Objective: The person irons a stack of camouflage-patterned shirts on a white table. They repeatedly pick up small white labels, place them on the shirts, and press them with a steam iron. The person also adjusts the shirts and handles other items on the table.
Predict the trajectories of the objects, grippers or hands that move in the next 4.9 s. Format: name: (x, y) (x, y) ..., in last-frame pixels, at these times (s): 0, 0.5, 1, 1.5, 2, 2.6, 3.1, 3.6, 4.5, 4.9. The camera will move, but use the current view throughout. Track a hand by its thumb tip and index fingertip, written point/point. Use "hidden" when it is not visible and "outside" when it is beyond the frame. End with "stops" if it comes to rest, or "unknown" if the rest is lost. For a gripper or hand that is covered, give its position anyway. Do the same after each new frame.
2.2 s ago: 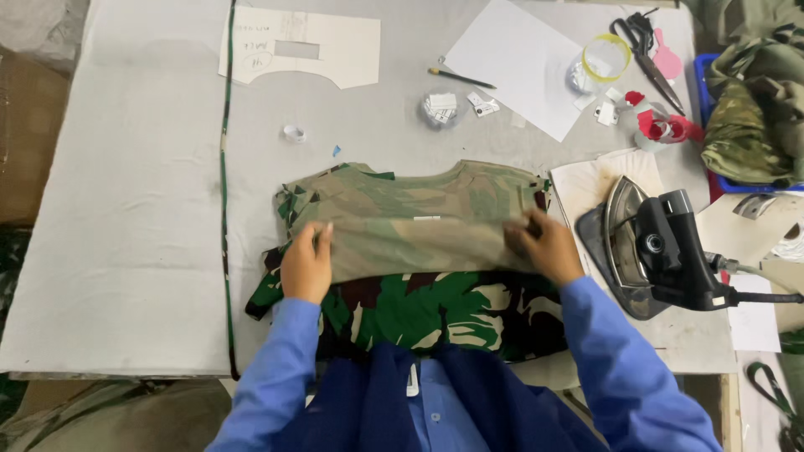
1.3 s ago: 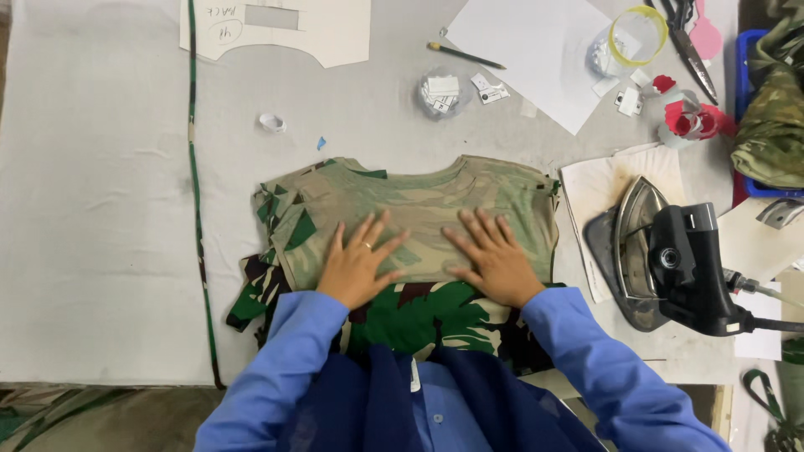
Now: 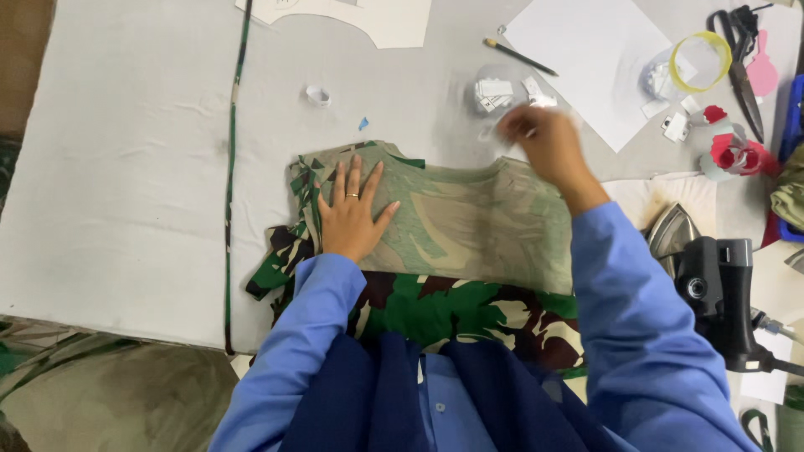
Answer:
black steam iron: (706, 289) (706, 289) (706, 289) (706, 289) (706, 289) (706, 289) (706, 289) (706, 289) (620, 251) (497, 234)
small white label: (490, 134) (463, 229) (462, 233) (461, 235) (462, 236) (462, 236) (454, 229) stops
left hand: (397, 204)/(380, 165) (429, 236)/(392, 195) (432, 233)/(396, 192) (432, 233)/(396, 191) (433, 232)/(396, 192) (383, 212)/(336, 181) (439, 238)/(389, 189) (436, 235)/(388, 187) (356, 183)/(345, 169) (328, 180)/(332, 173)
right hand: (508, 134)/(502, 128) (467, 235)/(486, 220) (464, 243)/(471, 230) (466, 246)/(469, 229) (482, 211)/(486, 200) (482, 231)/(502, 226) (465, 235)/(492, 234) (467, 237)/(494, 232) (585, 232)/(602, 213) (440, 241)/(448, 212)

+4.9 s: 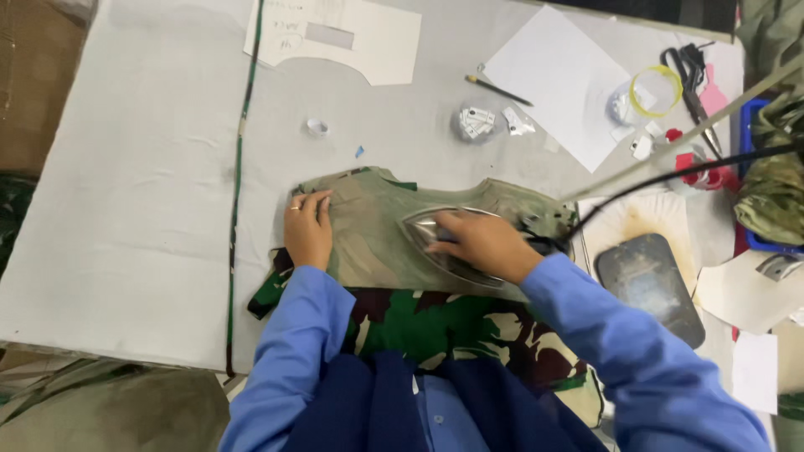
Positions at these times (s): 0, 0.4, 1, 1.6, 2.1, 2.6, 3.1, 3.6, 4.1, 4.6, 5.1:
black steam iron: (484, 244) (668, 296) (678, 297) stops
camouflage shirt: (440, 329) (440, 329) (435, 325) (437, 331) (442, 327) (448, 334) (462, 327) (445, 315) (445, 242) stops
left hand: (325, 200)/(329, 194) (328, 199)/(333, 193) (415, 341)/(423, 331) (440, 375)/(437, 348) (410, 332)/(412, 331) (404, 338)/(408, 322) (443, 328)/(444, 312) (345, 294)/(350, 294) (388, 216)/(364, 212) (376, 206)/(363, 205) (408, 235)/(398, 199)
right hand: (431, 252)/(438, 225) (676, 244)/(693, 253) (446, 325)/(455, 330) (460, 346)/(455, 344) (481, 344)/(475, 343) (532, 345)/(526, 332) (532, 337)/(526, 326) (547, 343)/(549, 324) (529, 224)/(543, 222) (532, 209)/(549, 207) (518, 181)/(532, 161)

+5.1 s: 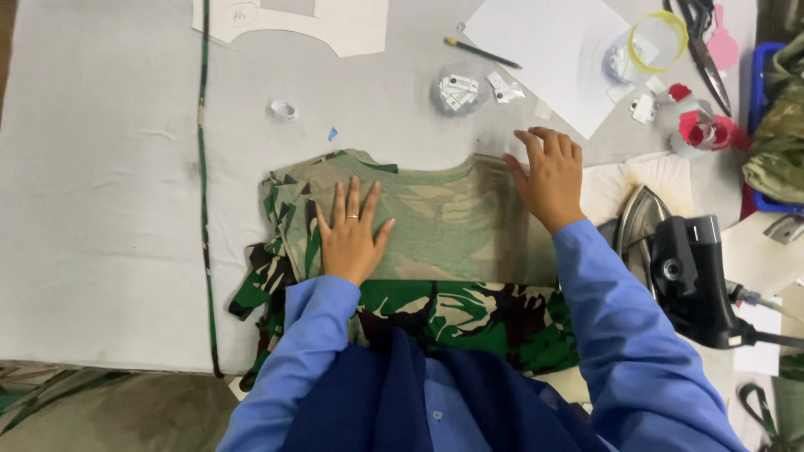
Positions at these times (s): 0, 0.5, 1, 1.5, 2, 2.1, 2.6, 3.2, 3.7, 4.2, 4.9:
black steam iron: (681, 272) (681, 272) (681, 272) (681, 272) (681, 272) (681, 272) (681, 272) (681, 272) (681, 272) (681, 272) (588, 234)
small white label: hidden hidden (463, 81) (444, 163) (442, 260) (442, 260) (440, 259) (439, 243) (437, 231) stops
left hand: (391, 223)/(377, 186) (391, 220)/(376, 182) (391, 221)/(375, 183) (391, 220)/(377, 183) (392, 224)/(378, 186) (393, 223)/(379, 187) (361, 226)/(323, 196) (420, 235)/(379, 195) (423, 237)/(379, 187) (426, 239)/(383, 187) (314, 200)/(305, 179)
right hand: (506, 157)/(521, 134) (466, 88)/(466, 88) (461, 87)/(470, 77) (458, 172)/(453, 157) (503, 197)/(508, 198) (504, 192)/(516, 195) (455, 259)/(479, 255) (449, 250)/(478, 241) (448, 238)/(474, 225) (446, 237)/(475, 225) (557, 225)/(581, 202)

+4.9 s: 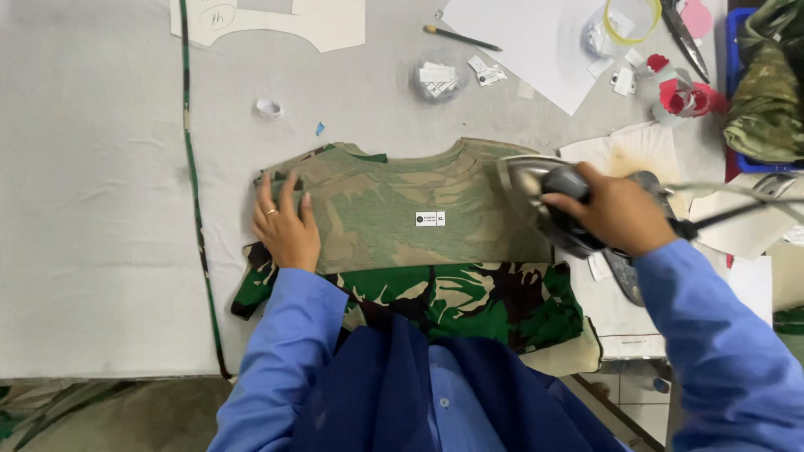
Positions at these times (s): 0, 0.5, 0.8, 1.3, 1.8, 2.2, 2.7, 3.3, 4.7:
black steam iron: (578, 207) (502, 211) (659, 230) (669, 230) stops
camouflage shirt: (440, 304) (440, 304) (440, 304) (432, 309) (427, 303) (430, 246) (428, 222) (425, 213) (419, 210)
left hand: (306, 196)/(295, 176) (293, 195)/(259, 185) (294, 195)/(261, 188) (437, 338)/(429, 310) (397, 308)/(400, 305) (336, 245)/(348, 232) (356, 191)/(345, 190) (346, 182)/(334, 182) (356, 214)/(306, 189)
right hand: (547, 200)/(569, 176) (467, 212)/(479, 181) (664, 184)/(678, 199) (429, 319)/(436, 315) (457, 311)/(449, 303) (540, 242)/(540, 224) (499, 176)/(518, 175) (509, 166)/(522, 166) (446, 227)/(471, 215)

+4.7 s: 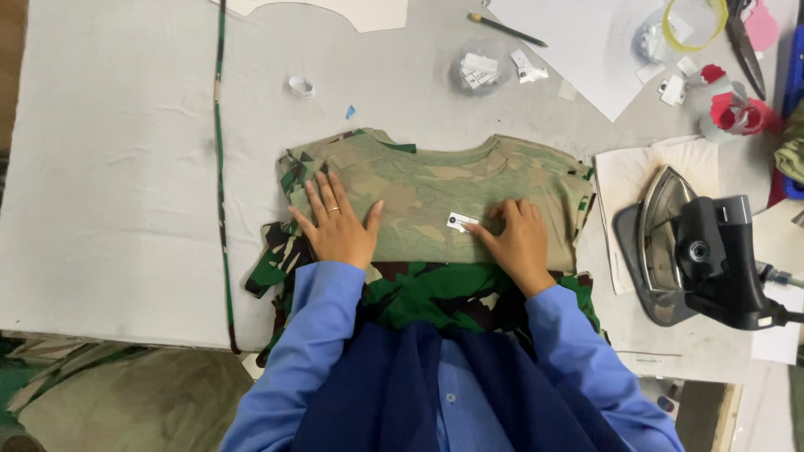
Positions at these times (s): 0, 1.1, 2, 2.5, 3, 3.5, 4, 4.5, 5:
black steam iron: (703, 254) (703, 254) (438, 216) (699, 255) (709, 258) stops
camouflage shirt: (446, 296) (446, 296) (446, 296) (446, 296) (446, 300) (443, 298) (447, 214) (454, 215) (443, 210)
left hand: (380, 207)/(332, 177) (438, 219)/(393, 171) (319, 170)/(321, 169) (314, 173)/(316, 167) (455, 346)/(444, 311) (360, 305)/(377, 293) (365, 182)/(356, 181) (438, 244)/(436, 210) (398, 207)/(382, 171)
right hand: (471, 229)/(498, 220) (464, 216)/(490, 203) (399, 228)/(415, 199) (711, 207)/(722, 229) (451, 312)/(457, 309) (527, 324)/(524, 307) (542, 180)/(549, 178) (488, 211)/(498, 184) (490, 58)/(493, 57)

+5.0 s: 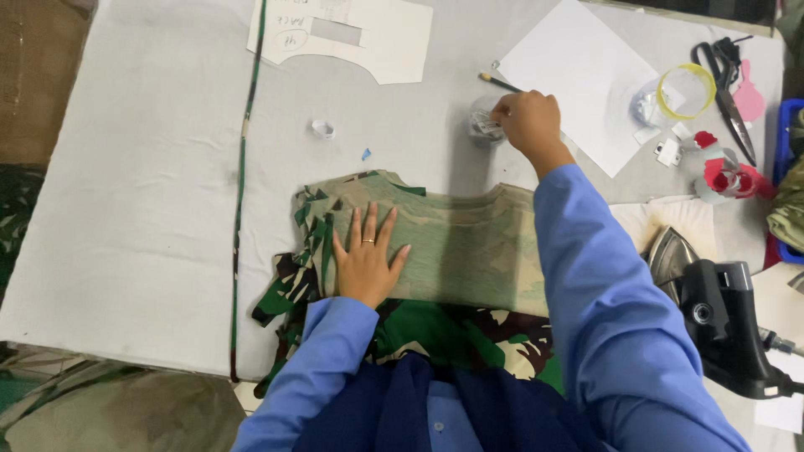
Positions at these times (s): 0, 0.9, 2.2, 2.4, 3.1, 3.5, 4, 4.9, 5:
black steam iron: (711, 314) (711, 314) (711, 314) (698, 305) (452, 254) (690, 306) (718, 328) stops
camouflage shirt: (452, 339) (452, 339) (452, 339) (452, 339) (452, 339) (452, 339) (444, 339) (437, 333) (442, 282)
small white label: hidden (455, 271) (452, 252) stops
left hand: (406, 247)/(394, 212) (444, 277)/(440, 277) (428, 251)/(398, 214) (378, 234)/(353, 201) (334, 209)/(339, 208) (337, 209)/(333, 208) (453, 338)/(448, 329) (361, 317)/(384, 304) (363, 272)/(369, 257)
right hand: (500, 114)/(502, 114) (448, 274)/(452, 254) (495, 253)/(520, 237) (710, 262)/(746, 267) (405, 273)/(416, 229) (697, 257)/(726, 258) (447, 359)/(455, 347) (502, 360)/(503, 360) (518, 302)/(516, 296)

